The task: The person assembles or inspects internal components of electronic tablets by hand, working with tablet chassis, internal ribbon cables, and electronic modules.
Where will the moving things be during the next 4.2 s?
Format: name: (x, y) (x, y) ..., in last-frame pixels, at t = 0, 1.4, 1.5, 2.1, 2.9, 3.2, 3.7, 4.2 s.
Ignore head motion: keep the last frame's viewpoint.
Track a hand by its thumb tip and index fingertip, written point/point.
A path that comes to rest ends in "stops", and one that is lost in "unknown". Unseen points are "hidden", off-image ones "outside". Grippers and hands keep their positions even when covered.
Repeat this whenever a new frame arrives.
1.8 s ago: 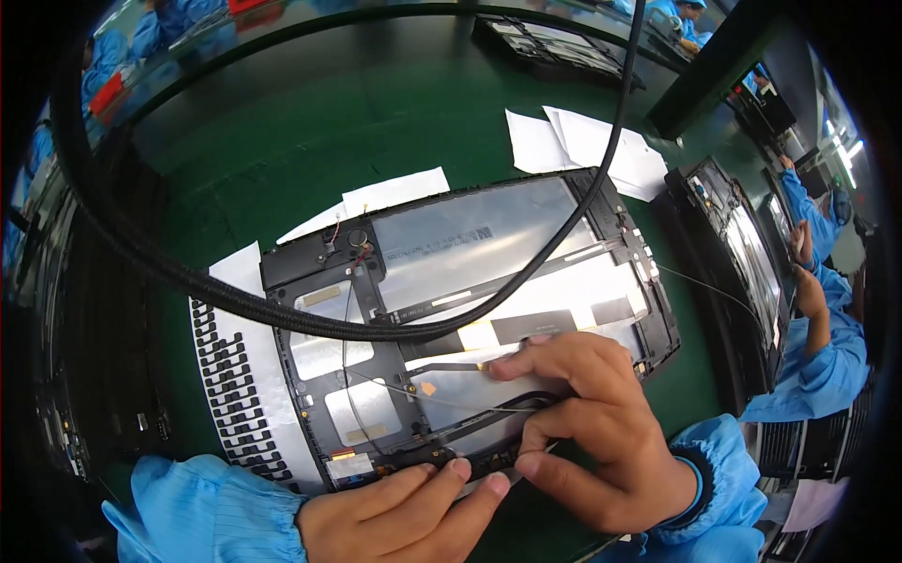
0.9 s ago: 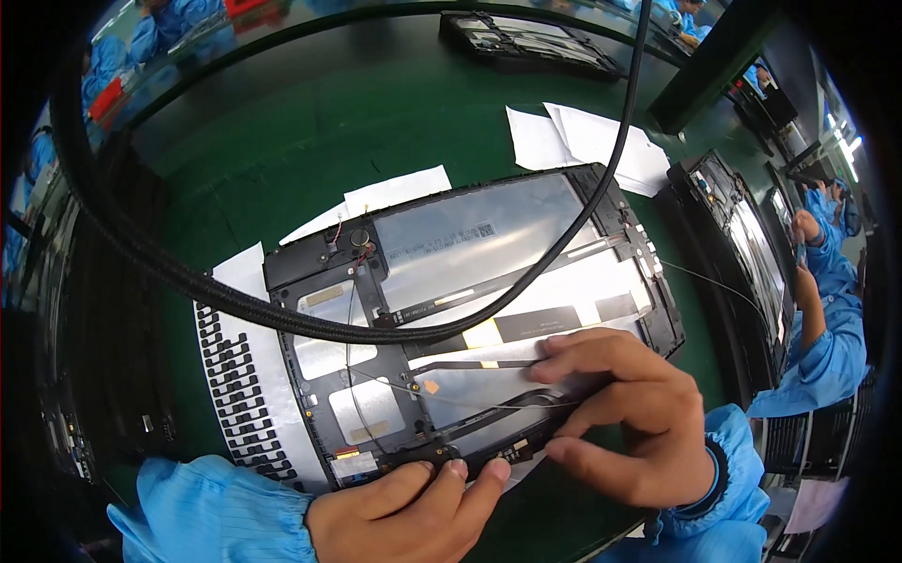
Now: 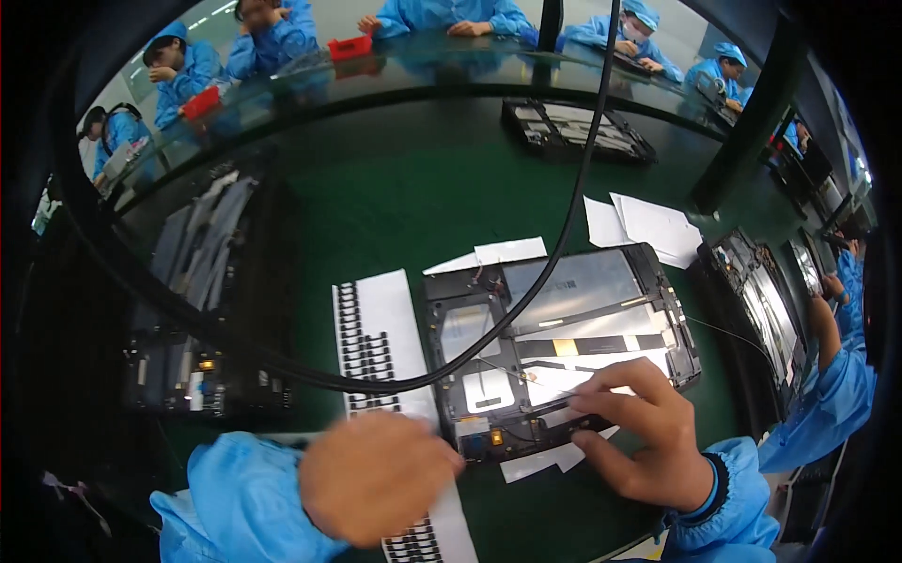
open tablet chassis: (561, 345) (559, 324) (556, 325) (559, 333) (554, 335) (556, 333) (632, 330) (598, 317)
left hand: (429, 478)/(443, 452) (596, 457)/(623, 430) (598, 455)/(628, 430) (606, 456)/(627, 425) (610, 465)/(635, 424) (609, 461)/(635, 424) (584, 374)/(615, 350) (591, 230)/(531, 223)
right hand: (577, 433)/(573, 415) (670, 397)/(675, 396) (663, 402)/(668, 403) (662, 406)/(665, 404) (670, 414)/(675, 402) (664, 412)/(668, 400) (669, 432)/(686, 406) (588, 451)/(644, 386)

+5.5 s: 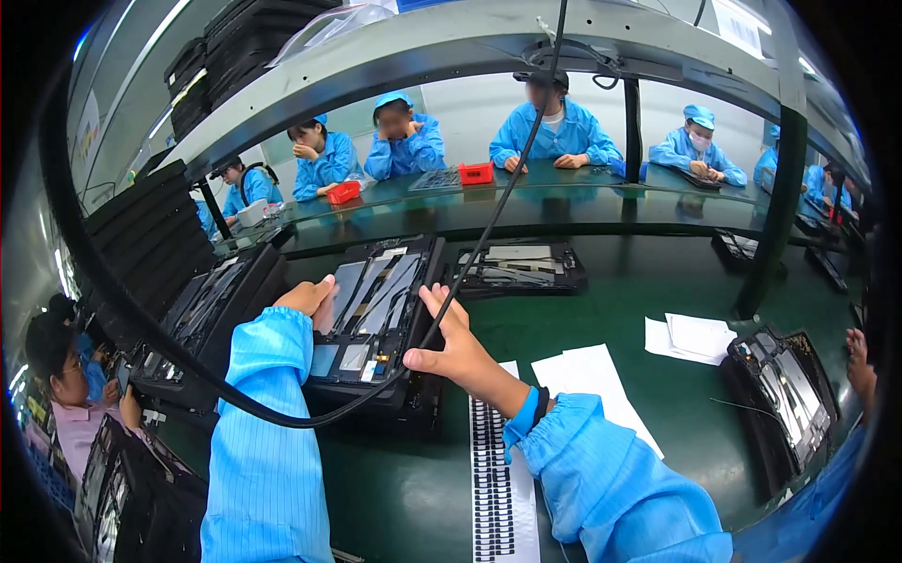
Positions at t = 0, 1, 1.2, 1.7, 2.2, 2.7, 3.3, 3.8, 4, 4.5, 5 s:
open tablet chassis: (521, 267) (498, 270) (484, 269) (468, 259) (468, 259) (468, 268) (539, 280) (530, 276) (541, 256) (667, 259) (676, 416)
loose white paper sheets: (592, 394) (592, 394) (592, 394) (592, 394) (592, 394) (592, 394) (592, 394) (592, 394) (592, 394) (664, 447) (620, 514)
left hand: (334, 277)/(322, 314) (390, 440)/(379, 411) (466, 499)/(483, 484) (311, 398)/(276, 363) (305, 398)/(279, 371) (316, 446)/(264, 419) (529, 323)/(523, 292) (499, 305)/(462, 275) (502, 293)/(474, 262) (634, 384)/(617, 365) (576, 553)/(607, 522)
right hand: (399, 362)/(423, 287) (553, 278)/(561, 274) (512, 284)/(535, 275) (438, 402)/(440, 361) (446, 400)/(440, 366) (490, 293)/(489, 278) (588, 305)/(580, 281) (585, 296)/(593, 274) (601, 275)/(610, 251) (757, 254)/(750, 250) (767, 421)/(758, 402)

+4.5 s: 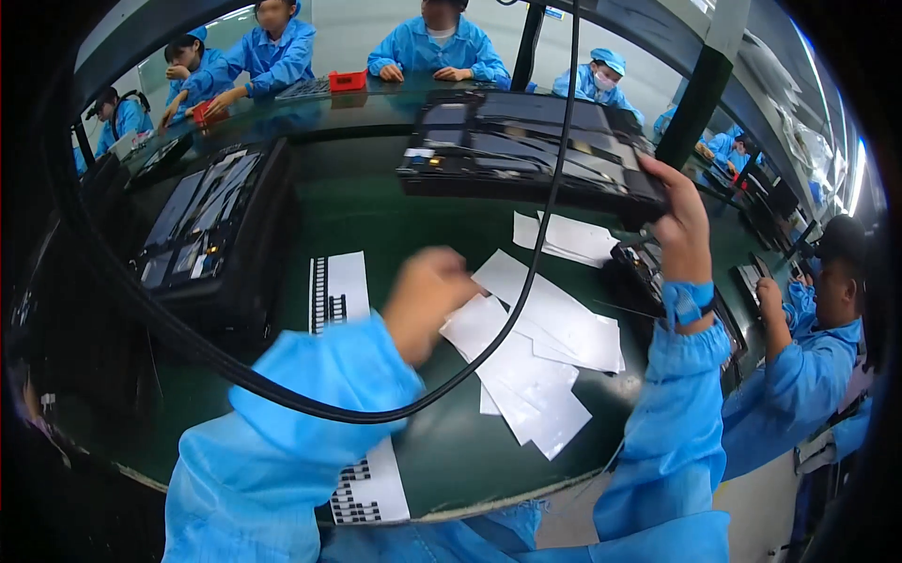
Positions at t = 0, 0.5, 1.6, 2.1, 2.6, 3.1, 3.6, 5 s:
open tablet chassis: (528, 148) (546, 318) (489, 331) (489, 331) (489, 331) (496, 337) stops
white sheet of black stickers: (352, 380) (352, 380) (384, 396) (385, 389) (366, 397) (357, 334) stops
loose white paper sheets: (533, 352) (491, 434) stops
left hand: (489, 280)/(469, 262) (451, 482)/(480, 443) (376, 441)/(383, 389) (368, 384)/(367, 338) (350, 382)/(351, 343) (440, 448)/(460, 436) (435, 449)/(463, 441) (445, 454)/(474, 427)
right hand: (642, 156)/(633, 153) (659, 333)/(645, 312) (584, 337)/(589, 326) (377, 317)/(388, 317) (421, 354)/(427, 348) (522, 419)/(527, 415) (517, 419)/(525, 412) (537, 428)/(532, 408)

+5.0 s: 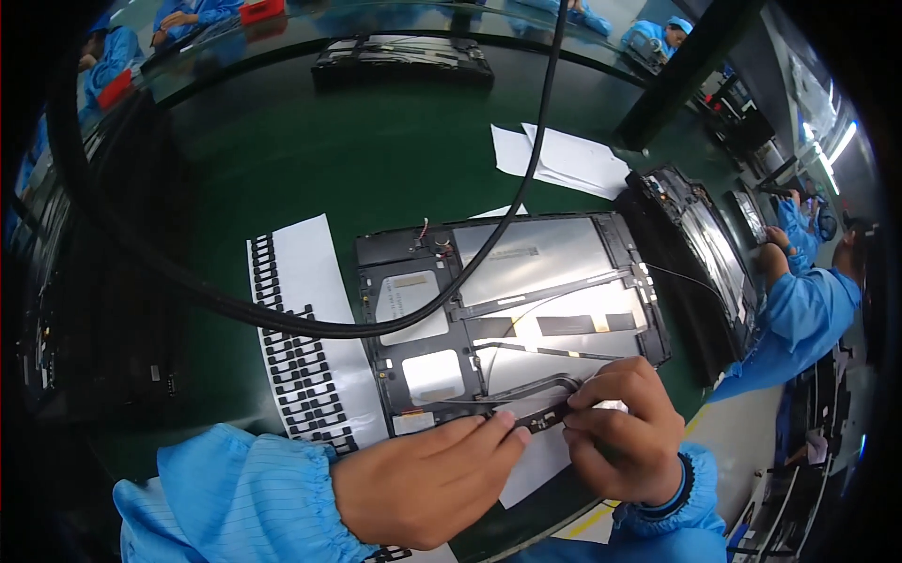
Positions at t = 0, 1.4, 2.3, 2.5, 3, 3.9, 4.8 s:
open tablet chassis: (510, 321) (514, 316) (558, 323) (558, 323) (542, 304) (573, 295) (551, 303)
white sheet of black stickers: (313, 352) (313, 352) (352, 442) (323, 373) (326, 385) stops
left hand: (466, 493)/(500, 451) (471, 489)/(502, 464) (306, 368)/(297, 302) (276, 368)/(279, 319) (546, 455)/(564, 427) (588, 445)/(610, 411) (571, 449)/(584, 427)
right hand: (577, 435)/(576, 418) (575, 431)/(572, 422) (283, 322)/(294, 309) (364, 501)/(362, 475) (638, 397)/(640, 394) (634, 395)/(638, 390) (636, 394)/(647, 385)

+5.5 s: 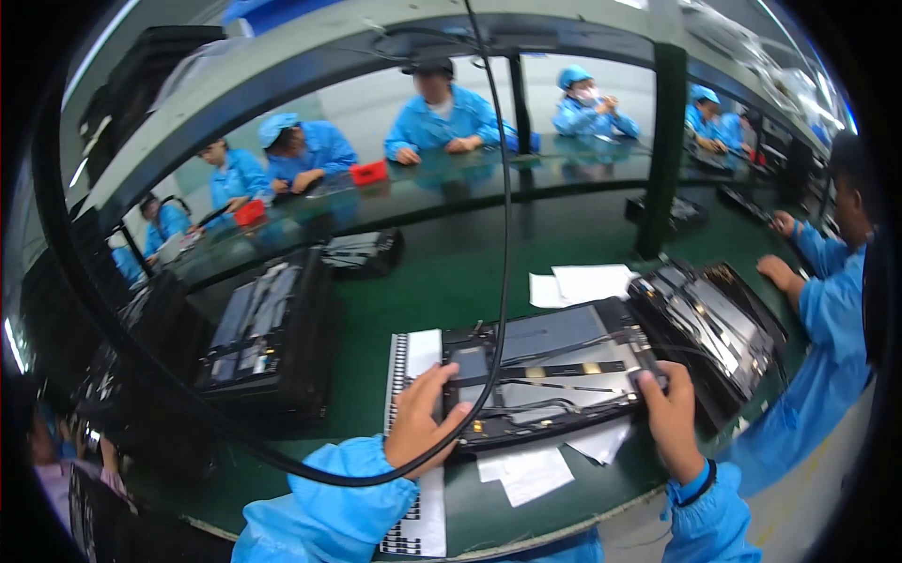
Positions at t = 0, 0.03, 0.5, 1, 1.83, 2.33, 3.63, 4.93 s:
open tablet chassis: (550, 373) (550, 364) (274, 295) (247, 319) stops
open tablet chassis: (355, 252) (355, 252) (355, 252) (355, 252) (354, 260) (420, 258) (547, 392) (499, 386)
white sheet of black stickers: (414, 443) (414, 443) (414, 443) (414, 443) (414, 443) (414, 443) (425, 461) (415, 451)
left hand: (462, 411)/(449, 366) (463, 410)/(448, 364) (268, 393)/(230, 364) (267, 394)/(226, 379) (346, 444)/(324, 435) (391, 264)/(378, 257) (423, 497)/(425, 461) (399, 443)/(393, 407)
right hand: (644, 374)/(654, 365) (649, 367)/(658, 358) (358, 205)/(361, 207) (294, 239)/(297, 239) (386, 273)/(381, 269) (493, 266)/(486, 258) (651, 381)/(641, 356) (439, 400)/(444, 398)

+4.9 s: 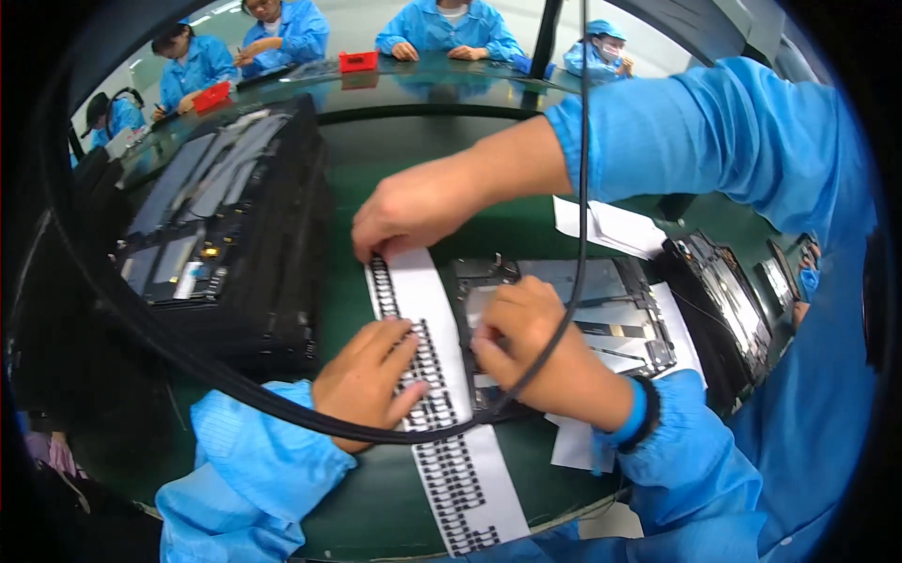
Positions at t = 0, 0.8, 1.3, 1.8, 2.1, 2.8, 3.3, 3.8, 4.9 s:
open tablet chassis: (571, 331) (559, 327) (561, 328) (562, 327) (561, 327) (562, 323) (584, 321) (584, 321) (590, 306)
white sheet of black stickers: (437, 401) (417, 339) (417, 339) (417, 339) (417, 339) (417, 339) (434, 400) (429, 404) (465, 287)
left hand: (415, 390)/(412, 342) (507, 452)/(528, 425) (528, 452)/(546, 425) (527, 450)/(542, 425) (527, 445)/(553, 421) (527, 443)/(557, 414) (415, 389)/(411, 339) (405, 381)/(409, 339) (567, 437)/(596, 404)
right hand: (486, 339)/(495, 338) (588, 408)/(588, 410) (587, 410)/(587, 409) (588, 415)/(589, 412) (586, 417)/(586, 412) (575, 417)/(575, 409) (441, 330)/(441, 321) (417, 320)/(426, 310) (642, 379)/(640, 371)

